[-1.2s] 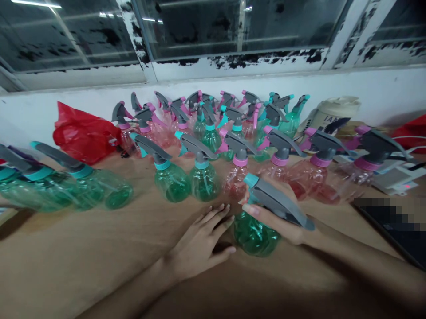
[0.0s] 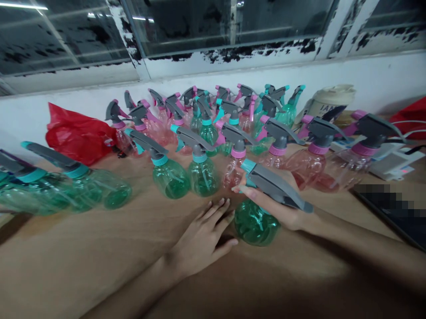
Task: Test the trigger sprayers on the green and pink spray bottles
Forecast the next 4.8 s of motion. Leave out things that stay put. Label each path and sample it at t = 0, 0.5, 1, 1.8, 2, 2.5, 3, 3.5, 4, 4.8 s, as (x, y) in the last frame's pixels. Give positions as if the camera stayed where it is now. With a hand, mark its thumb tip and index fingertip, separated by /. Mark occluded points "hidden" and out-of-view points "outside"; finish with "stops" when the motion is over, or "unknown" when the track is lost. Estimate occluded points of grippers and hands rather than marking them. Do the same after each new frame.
green spray bottle with grey trigger head: (260, 215) (260, 215) (261, 215) (263, 216) (262, 215) (262, 215) (262, 215) (263, 215) (263, 215) (267, 226)
left hand: (236, 244)/(235, 213) (236, 240)/(235, 213) (235, 240)/(235, 213) (236, 240)/(235, 212) (236, 240)/(235, 212) (235, 239)/(235, 212) (236, 238)/(236, 213) (235, 239)/(236, 213) (236, 239)/(236, 211) (230, 226)/(236, 212)
right hand: (245, 191)/(240, 194) (243, 197)/(236, 183) (245, 196)/(235, 183) (246, 191)/(243, 192) (244, 193)/(236, 183) (246, 191)/(239, 184) (244, 191)/(246, 192) (245, 195)/(239, 188) (246, 196)/(234, 182) (250, 206)/(252, 210)

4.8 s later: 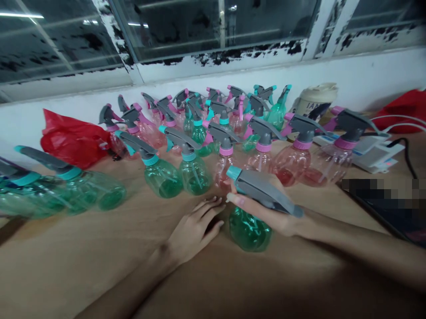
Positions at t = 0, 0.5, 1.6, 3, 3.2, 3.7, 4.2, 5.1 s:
green spray bottle with grey trigger head: (254, 221) (239, 250) (124, 184) stops
green spray bottle with grey trigger head: (160, 173) (160, 173) (155, 181) (203, 218) (221, 219) (257, 216) (253, 211) (251, 222)
left hand: (220, 223)/(225, 209) (195, 269)/(203, 233) (114, 208)/(109, 193) (198, 257)/(184, 212) (219, 254)/(205, 212) (260, 254)/(240, 203) (239, 257)/(232, 205) (237, 253)/(230, 205)
right hand: (230, 200)/(233, 204) (200, 265)/(191, 230) (115, 153)/(131, 138) (163, 211)/(174, 198) (201, 233)/(202, 192) (235, 203)/(233, 187) (231, 192)/(229, 182) (227, 206)/(225, 197)

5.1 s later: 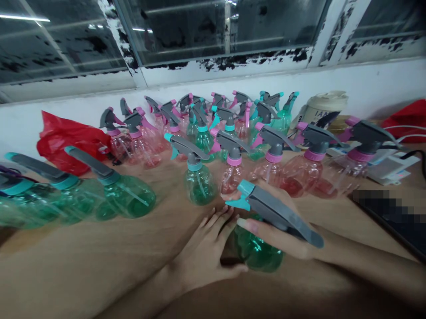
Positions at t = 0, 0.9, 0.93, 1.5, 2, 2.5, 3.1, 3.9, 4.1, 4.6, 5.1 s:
left hand: (247, 272)/(238, 217) (249, 273)/(240, 220) (250, 274)/(241, 220) (261, 284)/(248, 221) (262, 286)/(246, 219) (255, 285)/(240, 214) (249, 278)/(237, 216) (247, 270)/(237, 215) stops
right hand: (242, 225)/(240, 214) (245, 228)/(228, 206) (245, 229)/(228, 207) (250, 224)/(238, 214) (244, 221)/(231, 206) (245, 220)/(234, 206) (249, 220)/(236, 209) (248, 223)/(237, 201) (247, 219)/(240, 202) (250, 221)/(239, 204) (249, 215)/(248, 214)

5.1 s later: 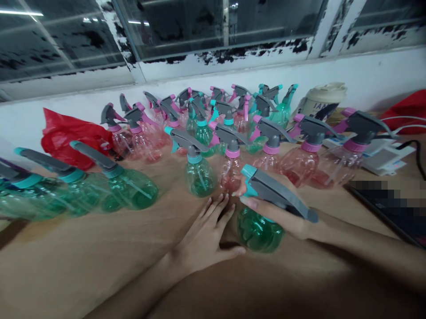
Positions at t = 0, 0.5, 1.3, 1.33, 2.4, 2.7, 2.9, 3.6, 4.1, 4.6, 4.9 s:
green spray bottle with grey trigger head: (264, 221) (265, 222) (265, 221) (265, 221) (257, 228) (231, 237) (193, 241) (163, 209) (163, 189) (162, 185) (161, 179)
left hand: (244, 255)/(236, 206) (244, 254)/(235, 206) (244, 253)/(234, 207) (245, 254)/(234, 206) (258, 276)/(242, 204) (238, 271)/(224, 213) (204, 275)/(190, 222) (141, 270)/(141, 239) (149, 227)/(155, 210) (149, 222)/(154, 203) (157, 232)/(162, 215)
right hand: (245, 201)/(244, 201) (246, 204)/(236, 188) (246, 203)/(238, 194) (246, 202)/(239, 195) (261, 256)/(238, 192) (216, 239)/(210, 202) (180, 259)/(181, 220) (151, 211)/(168, 186) (153, 187)/(168, 172) (152, 183)/(164, 165) (157, 199)/(167, 168)

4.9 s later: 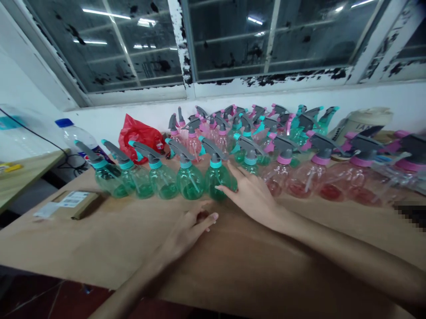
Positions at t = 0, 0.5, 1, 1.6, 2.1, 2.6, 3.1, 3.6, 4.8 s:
green spray bottle with grey trigger head: (250, 167) (250, 167) (249, 171) (268, 194) (333, 220) (348, 222) (354, 206) (334, 201) (334, 203)
left hand: (215, 214)/(213, 203) (252, 189)/(237, 170) (260, 177)/(233, 165) (276, 200)/(245, 185) (339, 240)/(291, 210) (331, 254)/(300, 209) (289, 239)/(283, 209) (288, 239)/(281, 210) (289, 240)/(282, 213)
right hand: (221, 186)/(227, 163) (303, 232)/(296, 218) (347, 240)/(339, 226) (343, 231)/(329, 214) (327, 214)/(311, 178) (335, 192)/(329, 190) (329, 188)/(319, 175) (316, 185)/(307, 181) (308, 191)/(297, 179)

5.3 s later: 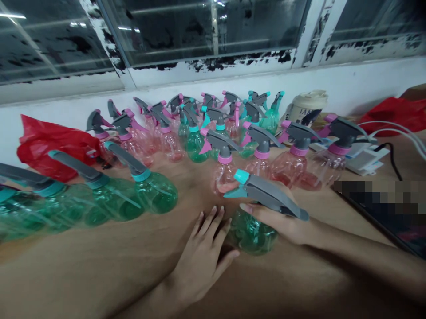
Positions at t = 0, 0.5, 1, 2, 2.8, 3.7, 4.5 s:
right hand: (242, 208)/(224, 191) (240, 206)/(236, 201) (240, 204)/(231, 192) (240, 201)/(237, 197) (241, 204)/(233, 192) (244, 202)/(240, 201) (240, 202)/(232, 187)

